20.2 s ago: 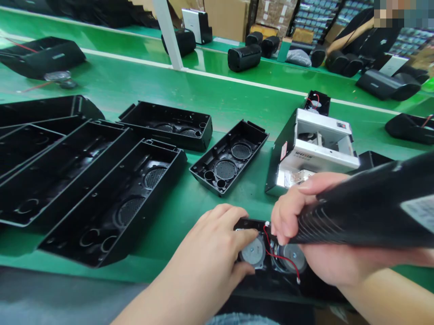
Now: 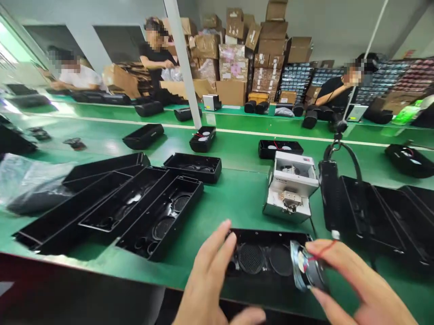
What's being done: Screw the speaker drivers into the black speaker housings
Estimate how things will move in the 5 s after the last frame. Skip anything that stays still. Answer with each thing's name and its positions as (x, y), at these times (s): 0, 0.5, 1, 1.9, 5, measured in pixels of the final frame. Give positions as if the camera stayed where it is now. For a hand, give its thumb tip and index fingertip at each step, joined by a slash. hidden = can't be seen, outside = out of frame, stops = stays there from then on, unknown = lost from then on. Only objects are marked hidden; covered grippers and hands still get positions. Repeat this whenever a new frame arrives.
black electric screwdriver: (330, 194) (330, 194) (330, 194) (330, 194) (316, 195)
black speaker housing: (268, 260) (263, 263) (263, 268) (261, 266) (255, 271)
round metal speaker driver with red wire: hidden (278, 251) (279, 253) (282, 259) (276, 260)
left hand: (257, 305)/(234, 243) (247, 295)/(231, 230) (245, 290)/(233, 228) (241, 282)/(232, 229) (278, 278)/(276, 256)

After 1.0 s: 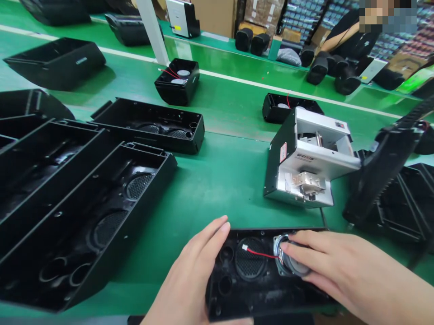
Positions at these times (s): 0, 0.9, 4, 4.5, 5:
black electric screwdriver: (378, 176) (378, 176) outside hidden hidden
black speaker housing: (268, 274) (262, 266) (251, 264) stops
round metal speaker driver with red wire: (290, 255) (289, 254) (281, 256) stops
left hand: (247, 308)/(227, 227) (239, 291)/(225, 227) (284, 278)/(281, 250) (281, 278)/(279, 253) (286, 279)/(279, 250)
right hand: (308, 267)/(281, 249) (301, 268)/(281, 249) outside/(418, 170) unknown

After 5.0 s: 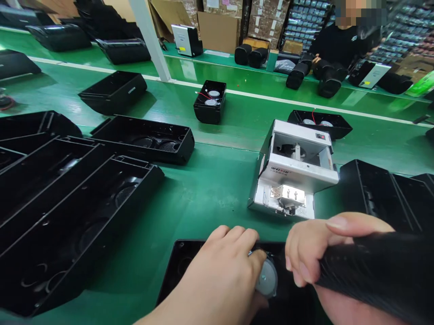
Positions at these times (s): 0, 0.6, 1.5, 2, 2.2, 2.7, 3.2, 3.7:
black speaker housing: (231, 280) (239, 277) stops
left hand: (264, 303)/(260, 269) (270, 297)/(260, 274) (268, 301)/(261, 270) (277, 308)/(261, 268) (275, 300)/(263, 270) stops

